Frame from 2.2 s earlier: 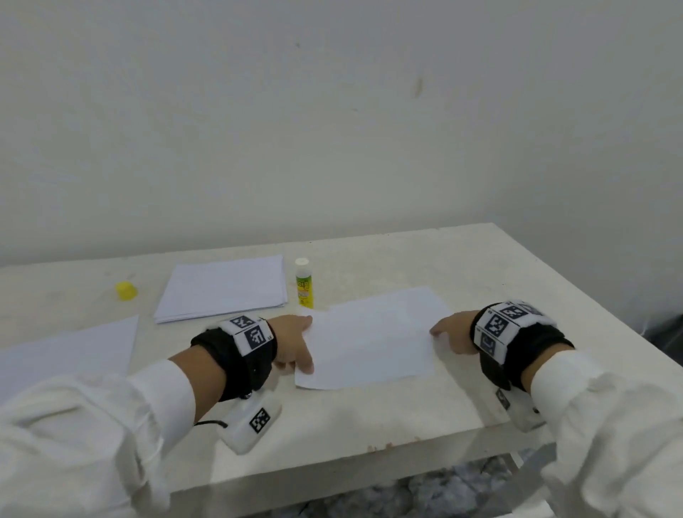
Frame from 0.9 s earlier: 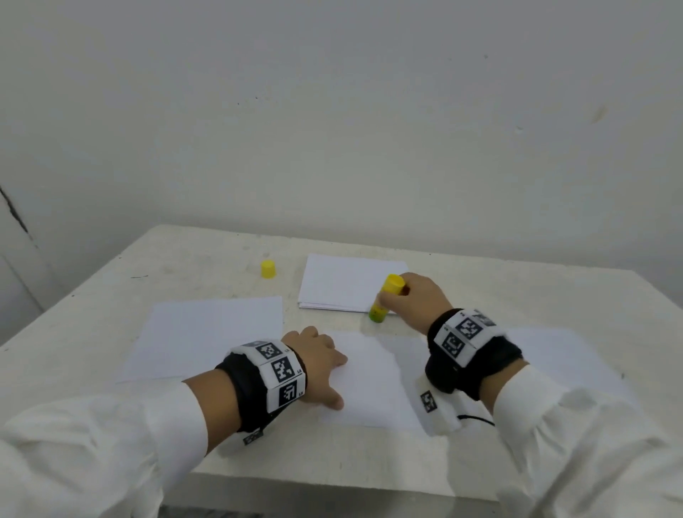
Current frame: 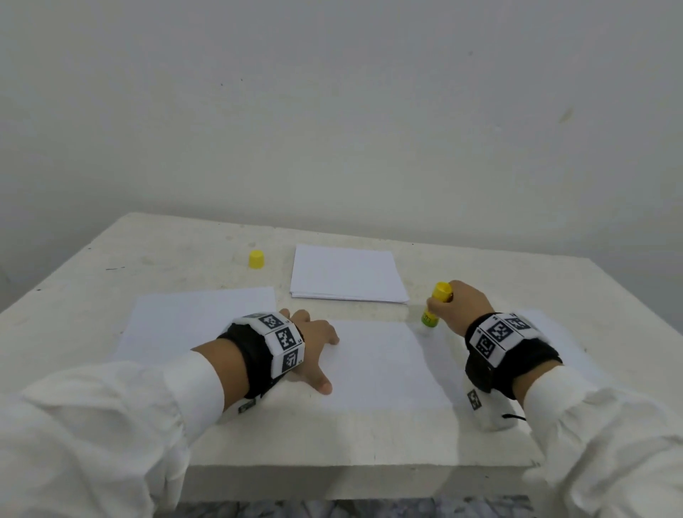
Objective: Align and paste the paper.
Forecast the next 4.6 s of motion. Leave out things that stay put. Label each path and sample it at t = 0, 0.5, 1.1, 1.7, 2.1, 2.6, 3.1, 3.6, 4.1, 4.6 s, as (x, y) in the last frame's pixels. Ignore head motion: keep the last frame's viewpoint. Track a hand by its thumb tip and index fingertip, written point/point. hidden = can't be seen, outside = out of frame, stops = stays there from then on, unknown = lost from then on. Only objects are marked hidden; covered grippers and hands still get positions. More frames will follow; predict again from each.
yellow glue stick: (437, 304) (343, 311) (359, 364) (468, 333) (448, 310) (457, 321) (499, 311) (465, 295) stops
left hand: (330, 394)/(331, 339) (325, 401)/(325, 315) (324, 401)/(330, 321) (325, 401)/(332, 326) (360, 391)/(360, 308) (423, 375)/(412, 328) (426, 378)/(411, 324) (410, 366)/(411, 342) (375, 334)/(373, 303) (173, 352)/(159, 300)
right hand: (432, 302)/(445, 307) (335, 309)/(353, 316) (349, 363)/(368, 365) (459, 332)/(471, 337) (436, 308)/(456, 312) (440, 320)/(461, 320) (495, 320)/(496, 307) (459, 305)/(464, 287) (461, 335)/(483, 337) (254, 313)/(283, 305)

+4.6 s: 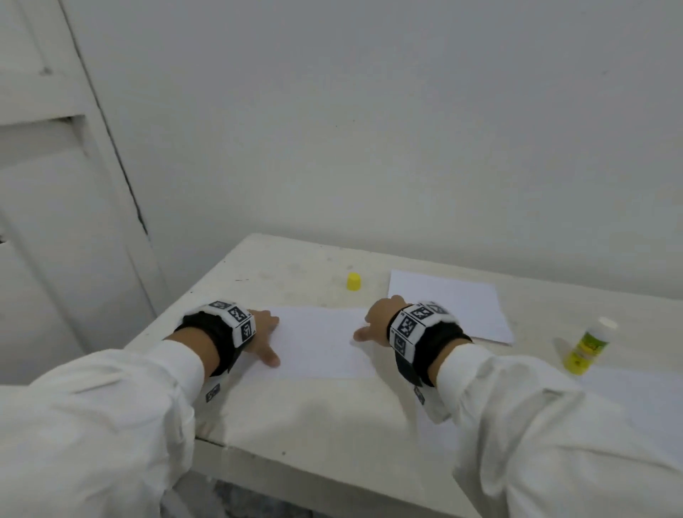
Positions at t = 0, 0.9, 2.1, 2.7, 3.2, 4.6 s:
white paper sheet: (315, 342) (303, 339) (300, 348) (301, 349) (300, 348) (460, 374)
left hand: (280, 359)/(271, 310) (280, 358)/(276, 308) (263, 320)/(242, 320) (277, 320)/(258, 317) (265, 334)/(248, 328) (397, 378)/(400, 364)
right hand: (351, 334)/(376, 328) (331, 331)/(346, 317) (346, 344)/(362, 352) (339, 370)/(363, 361) (331, 379)/(350, 366) (522, 417)/(545, 412)

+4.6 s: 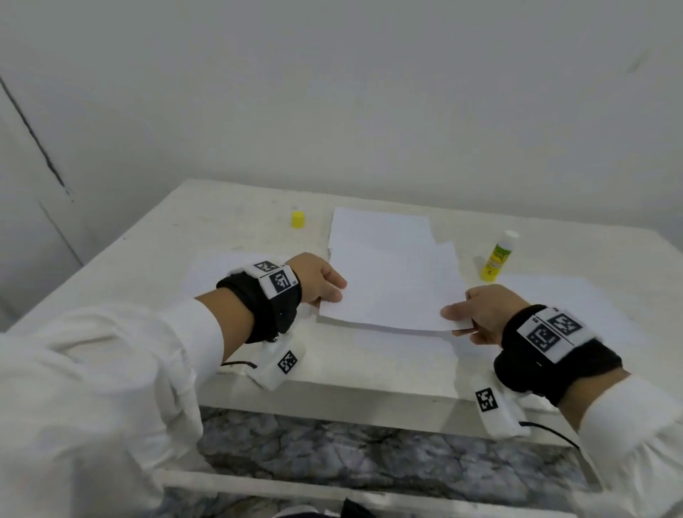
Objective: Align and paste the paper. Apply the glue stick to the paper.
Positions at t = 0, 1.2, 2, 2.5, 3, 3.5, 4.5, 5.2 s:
white paper sheet: (393, 286) (425, 312) (435, 312) (433, 313) (429, 315) (408, 312) stops
left hand: (338, 296)/(341, 285) (367, 330)/(369, 317) (366, 332)/(368, 319) (365, 332)/(368, 319) (365, 330)/(368, 300) (360, 345)/(360, 277) (459, 355)/(439, 280) (369, 343)/(363, 273)
right hand: (442, 315)/(459, 308) (474, 337)/(481, 321) (483, 338)/(493, 339) (482, 338)/(490, 333) (481, 343)/(493, 328) (381, 339)/(394, 317) (467, 360)/(466, 303) (468, 351)/(437, 287)

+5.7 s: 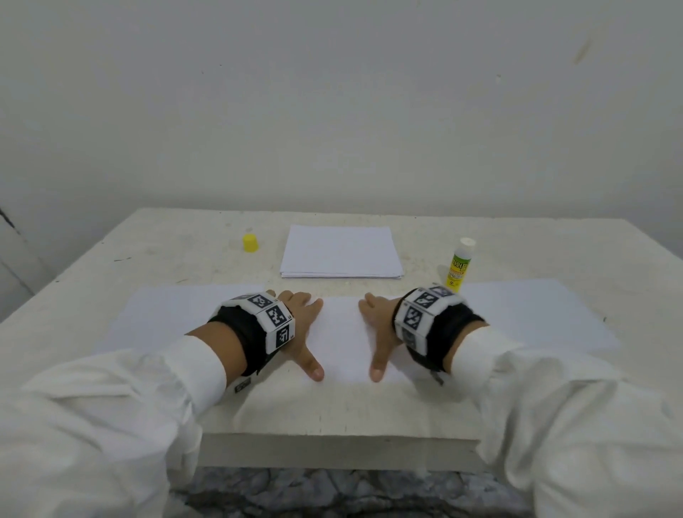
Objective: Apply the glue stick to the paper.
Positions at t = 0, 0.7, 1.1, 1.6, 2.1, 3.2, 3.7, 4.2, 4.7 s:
white paper sheet: (350, 337) (372, 337) (360, 306) (336, 251) stops
white paper sheet: (534, 313) (534, 313) (534, 313) (534, 313) (534, 313) (534, 313) (534, 313) (543, 329) (557, 343)
left hand: (320, 375)/(317, 298) (321, 360)/(323, 277) (295, 307)/(310, 281) (295, 257)/(291, 236) (320, 267)/(313, 254) (509, 346)/(463, 320) (519, 352)/(462, 293) (518, 347)/(471, 276) (522, 336)/(494, 277)
right hand: (370, 377)/(361, 294) (436, 373)/(422, 297) (406, 318)/(409, 316) (373, 255)/(382, 250) (376, 271)/(382, 262) (556, 355)/(584, 352) (572, 365)/(600, 361) (571, 367)/(598, 357) (585, 379)/(625, 369)

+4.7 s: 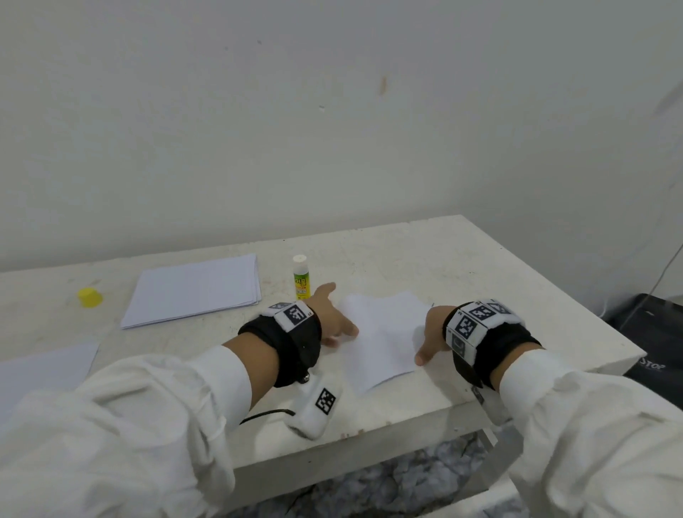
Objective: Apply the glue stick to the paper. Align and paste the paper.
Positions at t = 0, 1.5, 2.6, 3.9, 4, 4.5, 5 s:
yellow glue stick: (302, 278) (302, 278) (230, 283) (235, 277) (182, 303) (106, 367) (179, 380)
white paper sheet: (384, 336) (293, 365) (247, 373) stops
left hand: (355, 337)/(335, 287) (226, 364)/(222, 342) (149, 422)/(164, 367) (122, 438)/(146, 343) (120, 440)/(142, 339) (114, 450)/(150, 346) (120, 442)/(150, 344)
right hand: (413, 362)/(436, 346) (303, 376)/(330, 360) (233, 289)/(241, 287) (222, 279)/(234, 281) (171, 300)/(190, 307) (102, 366)/(118, 366) (167, 383)/(193, 381)

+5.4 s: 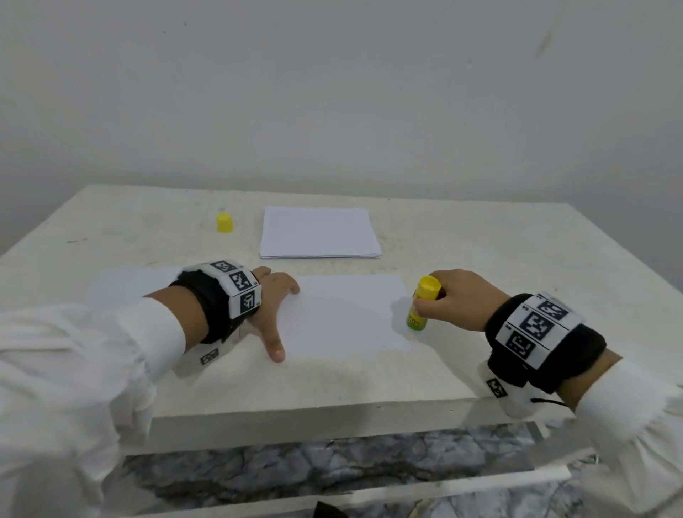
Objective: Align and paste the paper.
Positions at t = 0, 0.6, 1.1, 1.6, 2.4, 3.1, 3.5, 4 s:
yellow glue stick: (423, 302) (399, 253) (414, 283) (457, 246) (457, 248) (449, 248) stops
white paper sheet: (139, 288) (139, 288) (139, 288) (139, 288) (139, 288) (139, 288) (139, 288) (151, 306)
left hand: (288, 363)/(293, 289) (369, 324)/(363, 273) (381, 331)/(374, 280) (381, 334)/(366, 292) (367, 332)/(367, 305) (120, 327)/(125, 264) (108, 339)/(110, 279) (105, 338)/(108, 284)
right hand: (414, 302)/(427, 303) (388, 253)/(405, 254) (401, 285)/(423, 282) (454, 255)/(457, 257) (457, 285)/(463, 273) (232, 297)/(263, 280) (191, 324)/(235, 294) (194, 302)/(225, 231)

